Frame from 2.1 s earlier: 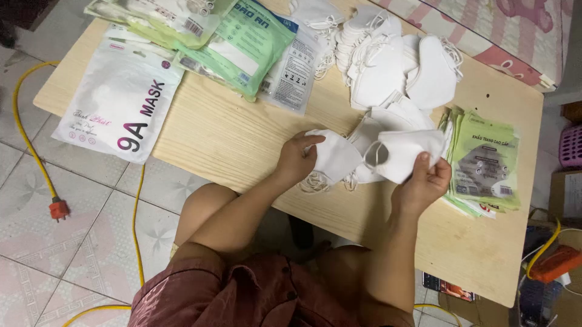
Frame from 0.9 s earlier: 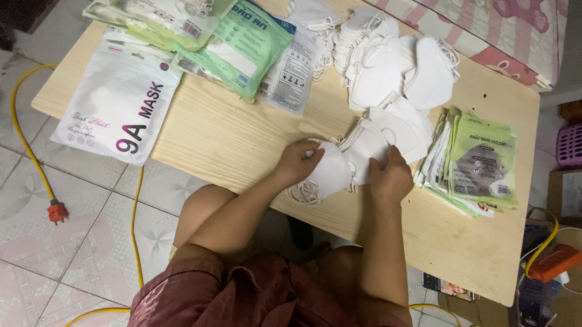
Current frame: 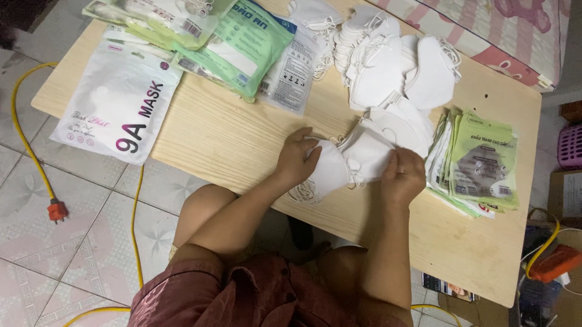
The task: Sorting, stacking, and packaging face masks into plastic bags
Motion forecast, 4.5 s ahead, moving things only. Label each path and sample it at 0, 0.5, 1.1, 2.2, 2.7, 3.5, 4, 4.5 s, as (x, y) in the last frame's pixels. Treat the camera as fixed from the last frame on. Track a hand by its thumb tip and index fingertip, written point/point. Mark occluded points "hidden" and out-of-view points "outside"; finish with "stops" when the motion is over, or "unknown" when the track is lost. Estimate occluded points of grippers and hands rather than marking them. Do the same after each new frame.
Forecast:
white folded face mask: (369, 152) (344, 164) (334, 161) hidden hidden hidden hidden hidden
white folded face mask: hidden hidden (370, 147) (334, 165) (336, 161) hidden hidden hidden
white folded face mask: hidden hidden hidden (374, 140) (367, 147) (348, 163) (336, 164) (338, 167)
left hand: (318, 145)/(319, 142) (318, 140)/(325, 144) (321, 141)/(330, 141) (323, 144)/(330, 144) (322, 140)/(329, 139) (323, 139)/(331, 143) stops
right hand: (396, 149)/(396, 147) (367, 157)/(371, 154) (373, 158)/(390, 147) (349, 158)/(354, 157) (371, 160)/(383, 152) (371, 153)/(376, 153) (357, 154)/(364, 152) (359, 157)/(364, 153)

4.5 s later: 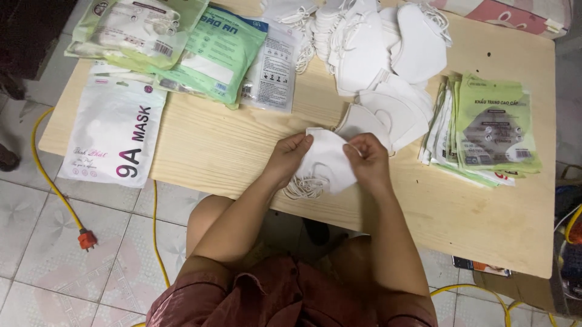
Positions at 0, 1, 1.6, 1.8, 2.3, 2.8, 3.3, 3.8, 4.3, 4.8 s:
white folded face mask: (364, 124) (385, 126) (327, 159) (328, 159) hidden hidden hidden hidden hidden hidden
white folded face mask: hidden hidden (363, 127) (358, 130) (358, 131) (398, 127) (328, 165) (325, 165) hidden hidden
white folded face mask: hidden hidden hidden hidden hidden hidden (367, 128) (360, 133) (384, 126) (332, 161)
left hand: (312, 137)/(319, 138) (309, 137)/(314, 134) (313, 138)/(318, 135) (312, 138)/(318, 135) (311, 139)/(316, 135) (304, 140)/(301, 121) (319, 139)/(321, 133) (311, 143)/(312, 142) (310, 137)/(316, 134) (312, 137)/(318, 139)
right hand: (347, 146)/(352, 142) (394, 133)/(404, 132) (333, 157)/(342, 141) (372, 137)/(380, 130) (370, 143)/(379, 137) (420, 130)/(430, 134) (340, 158)/(344, 148) (368, 144)/(385, 126) (404, 131)/(410, 132) (345, 150)/(349, 146)

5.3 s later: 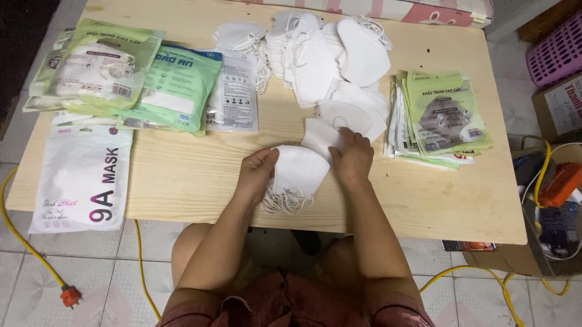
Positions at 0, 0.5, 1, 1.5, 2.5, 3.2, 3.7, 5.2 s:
white folded face mask: (353, 116) (353, 116) (353, 116) (353, 116) (353, 116) (353, 116) (347, 126) (305, 173)
white folded face mask: (322, 137) (345, 128) (303, 163) (300, 165) (300, 170) hidden hidden hidden
left hand: (279, 148)/(285, 152) (274, 150)/(280, 153) (275, 151)/(282, 152) (276, 148)/(282, 151) (277, 152)/(279, 148) (266, 147)/(271, 148) (283, 164)/(285, 143) (285, 157)/(288, 150)
right hand: (333, 149)/(343, 130) (366, 126)/(377, 121) (321, 150)/(325, 146) (316, 153)/(322, 148) (313, 153)/(315, 145) (336, 134)/(341, 128) (341, 139)/(349, 124) (348, 137)/(365, 112)

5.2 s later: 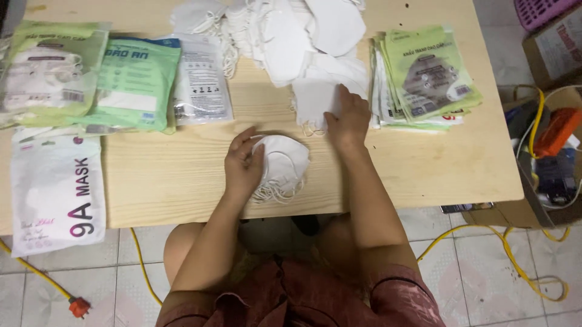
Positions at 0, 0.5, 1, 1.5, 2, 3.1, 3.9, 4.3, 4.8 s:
stack of white face masks: (281, 165) (277, 163) (276, 161) (276, 160) (243, 154) (268, 150) (271, 153) stops
white folded face mask: (318, 100) (316, 102) (318, 107) (278, 152) hidden hidden hidden hidden hidden
white folded face mask: hidden hidden hidden hidden hidden (318, 100) (285, 153) (277, 151) hidden
left hand: (260, 146)/(263, 139) (251, 142)/(260, 136) (247, 139)/(256, 134) (251, 138)/(258, 134) (196, 127)/(199, 124) (248, 135)/(255, 136) (252, 137)/(260, 137) stops
right hand: (328, 115)/(342, 87) (332, 111)/(337, 97) (349, 104)/(350, 100) (298, 136)/(299, 130) (257, 180)/(266, 134) (322, 111)/(330, 89) (289, 136)/(291, 132) (287, 126)/(289, 121) (324, 117)/(331, 103)

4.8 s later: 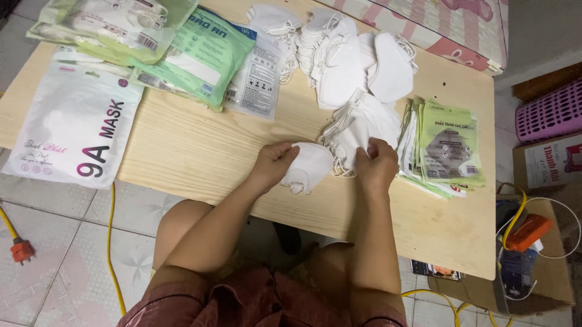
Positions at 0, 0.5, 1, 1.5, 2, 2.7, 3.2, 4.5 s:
white folded face mask: (351, 142) (318, 168) (309, 164) hidden hidden hidden hidden hidden
white folded face mask: hidden hidden (355, 138) (356, 139) (315, 167) (308, 165) hidden hidden
white folded face mask: hidden hidden hidden hidden hidden (356, 140) (359, 142) (310, 164)
right hand: (359, 151)/(370, 142) (326, 163)/(330, 151) (358, 143)/(371, 134) (361, 145)/(372, 141) (320, 164)/(326, 153) (354, 152)/(378, 135) (372, 144)/(378, 143) (330, 156)/(334, 153)

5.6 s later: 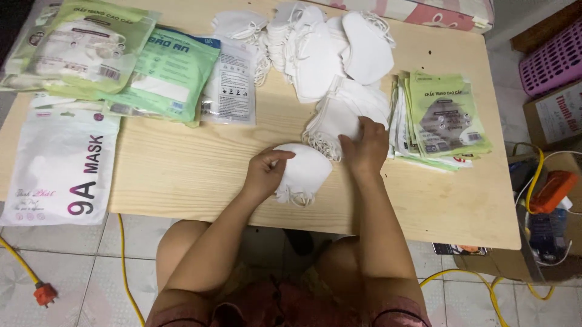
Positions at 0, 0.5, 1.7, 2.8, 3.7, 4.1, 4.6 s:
stack of white face masks: (303, 171) (294, 165) (283, 171) (287, 171) (289, 171) stops
white folded face mask: (338, 123) (357, 119) (285, 165) (288, 166) hidden hidden hidden
white folded face mask: hidden hidden hidden (335, 126) (294, 163) stops
left hand: (284, 159)/(294, 153) (278, 159)/(283, 148) (276, 153)/(276, 158) (269, 154)/(271, 142) (268, 144)/(278, 139) (272, 150)/(279, 145) (273, 150)/(279, 146)
right hand: (342, 138)/(361, 119) (370, 123)/(380, 122) (301, 156)/(303, 149) (340, 136)/(355, 119) (299, 160)/(304, 152) (341, 136)/(352, 121) (346, 135)/(353, 127)

